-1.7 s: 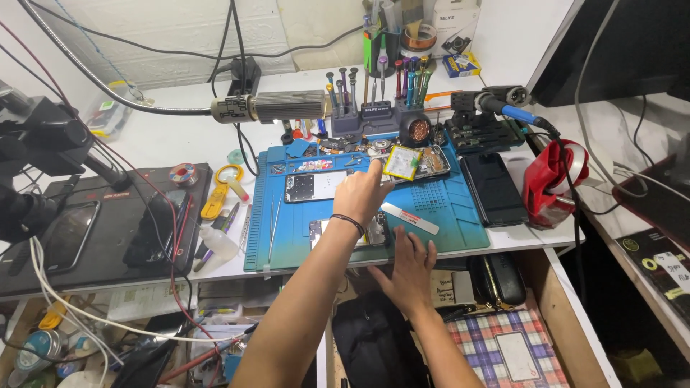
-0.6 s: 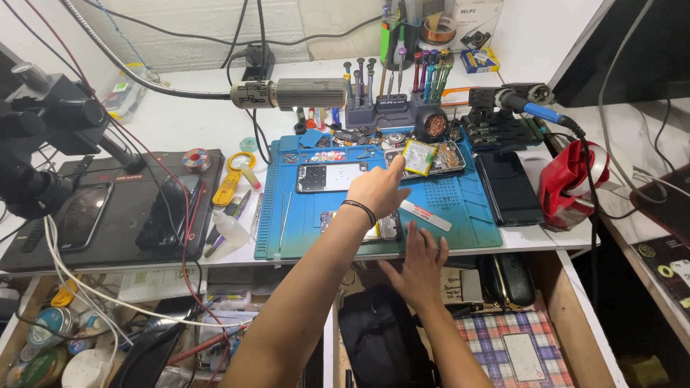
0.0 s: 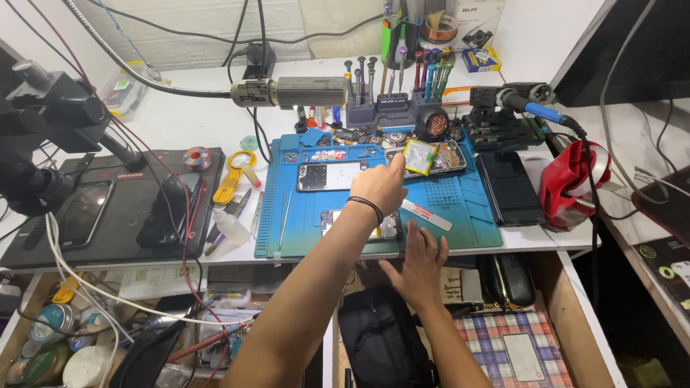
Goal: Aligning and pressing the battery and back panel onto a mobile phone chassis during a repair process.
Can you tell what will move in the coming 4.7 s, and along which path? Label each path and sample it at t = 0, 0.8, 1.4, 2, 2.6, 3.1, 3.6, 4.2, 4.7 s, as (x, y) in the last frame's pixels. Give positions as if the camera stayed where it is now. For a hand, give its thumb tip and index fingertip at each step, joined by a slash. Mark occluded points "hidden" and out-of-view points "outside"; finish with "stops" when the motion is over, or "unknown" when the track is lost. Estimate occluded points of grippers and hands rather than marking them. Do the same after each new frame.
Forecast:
left hand: (404, 192)/(397, 176) (402, 191)/(396, 171) (396, 195)/(404, 178) (391, 188)/(400, 176) (391, 185)/(399, 176) (391, 187)/(399, 177) (392, 188)/(395, 177) (402, 192)/(391, 176) (392, 195)/(401, 178)

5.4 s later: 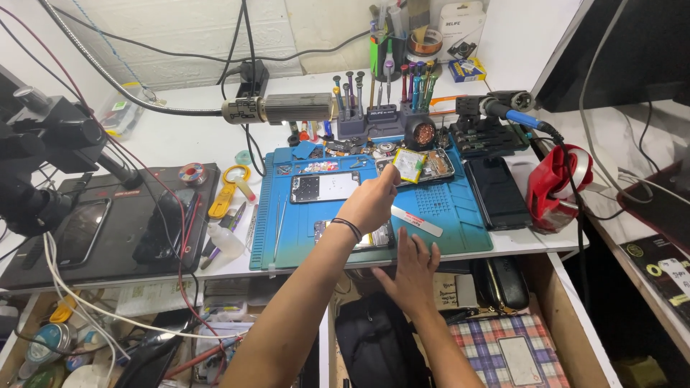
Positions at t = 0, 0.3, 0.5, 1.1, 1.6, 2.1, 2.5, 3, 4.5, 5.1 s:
precision screwdriver: hidden (390, 182) (386, 186) (382, 203) (386, 210) (387, 207) (381, 204) (356, 181) (347, 292) (331, 269)
left hand: (387, 197)/(395, 184) (387, 192)/(391, 179) (382, 193)/(386, 180) (378, 211)/(376, 204) (375, 211)/(375, 209) (375, 216)/(379, 206) (374, 212)/(374, 207) (360, 185)/(362, 165) (349, 289)/(341, 279) (342, 270)/(324, 257)
right hand: (373, 270)/(402, 229) (374, 271)/(402, 229) (373, 270)/(401, 228) (372, 270)/(401, 226) (371, 269)/(402, 225) (371, 268)/(402, 226) (370, 269)/(401, 226) (371, 269)/(402, 226) (360, 285)/(345, 285) (390, 270)/(390, 250)

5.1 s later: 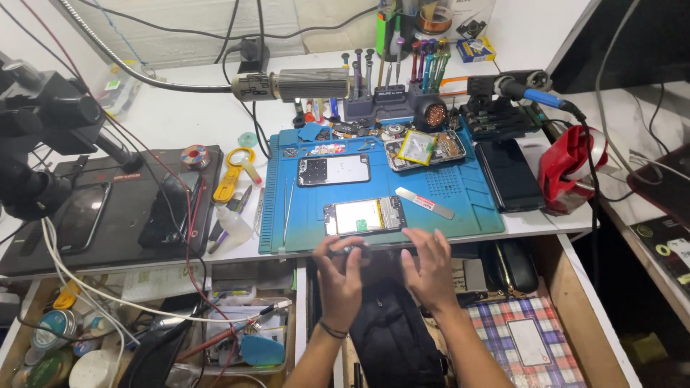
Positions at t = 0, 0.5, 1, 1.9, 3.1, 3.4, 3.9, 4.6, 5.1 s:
precision screwdriver: (347, 251) (380, 188) (385, 183) (394, 179) hidden hidden hidden (443, 245) (454, 235)
left hand: (358, 252)/(340, 239) (385, 190)/(384, 172) (386, 188)/(388, 169) (393, 187)/(401, 169) (414, 180)/(396, 168) (406, 183)/(394, 168) (395, 180)/(398, 167) (425, 249)/(434, 235) (297, 219)/(278, 208)
right hand: (404, 252)/(403, 232) (393, 253)/(396, 222) (393, 253)/(395, 220) (393, 255)/(396, 222) (393, 256)/(396, 222) (393, 256)/(397, 223) (393, 256)/(396, 222) (400, 261)/(410, 224) (441, 232)/(425, 251)

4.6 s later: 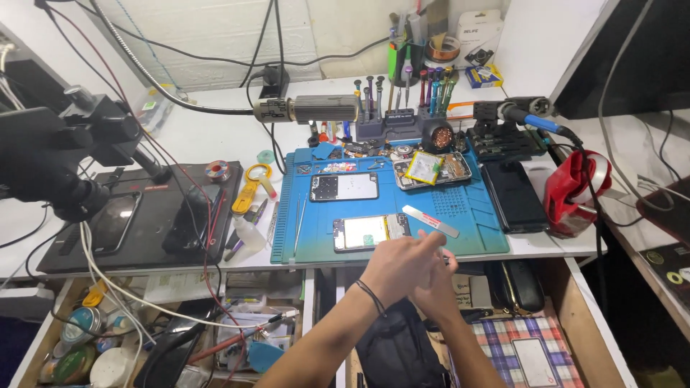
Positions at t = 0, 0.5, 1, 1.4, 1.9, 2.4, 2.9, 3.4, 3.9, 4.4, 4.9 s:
precision screwdriver: (443, 259) (455, 249) (447, 254) (454, 261) (450, 262) (441, 289) (437, 286) stops
metal tweezers: (299, 227) (299, 227) (288, 199) (410, 279) (369, 271) (372, 215) (377, 205) (375, 207) (374, 210) (328, 181) (335, 182)
left hand: (426, 261)/(434, 248) (306, 230)/(289, 219) (288, 217)/(290, 223) (394, 288)/(398, 291) (397, 262)/(405, 253) (385, 218)/(384, 216) (385, 211)/(384, 210) (386, 213)/(384, 212) (385, 213)/(385, 214) (338, 181)/(339, 181) (348, 180)/(351, 181)
right hand: (402, 273)/(413, 238) (442, 246)/(426, 265) (430, 254)/(425, 252) (430, 251)/(415, 256) (429, 251)/(411, 237) (417, 269)/(403, 242) (412, 270)/(400, 239) stops

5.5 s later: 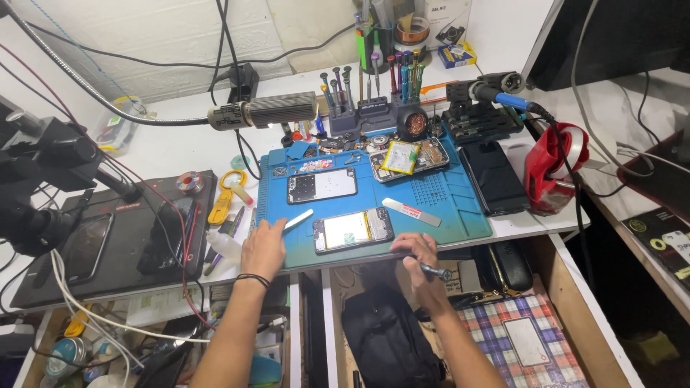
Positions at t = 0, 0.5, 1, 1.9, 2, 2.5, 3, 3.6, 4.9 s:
precision screwdriver: (431, 271) (383, 278) (351, 189) (384, 207) (385, 204) (383, 204) (385, 212) hidden (385, 197)
left hand: (278, 236)/(285, 224) (386, 289)/(398, 272) (363, 199)/(349, 170) (384, 202)/(388, 177) (384, 203)/(387, 177) (382, 201)/(385, 176) (390, 194)/(382, 180) (391, 200)/(396, 190) (391, 198)/(390, 188)
right hand: (403, 257)/(390, 251) (372, 279)/(374, 271) (383, 263)/(383, 228) (383, 267)/(380, 233) stops

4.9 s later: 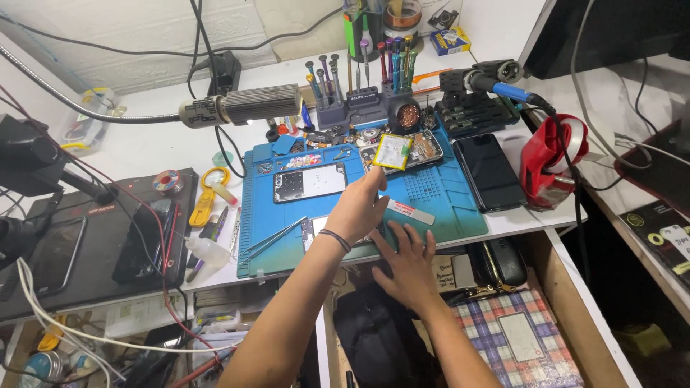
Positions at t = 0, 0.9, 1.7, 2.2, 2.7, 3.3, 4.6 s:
precision screwdriver: (378, 197) (381, 219) stops

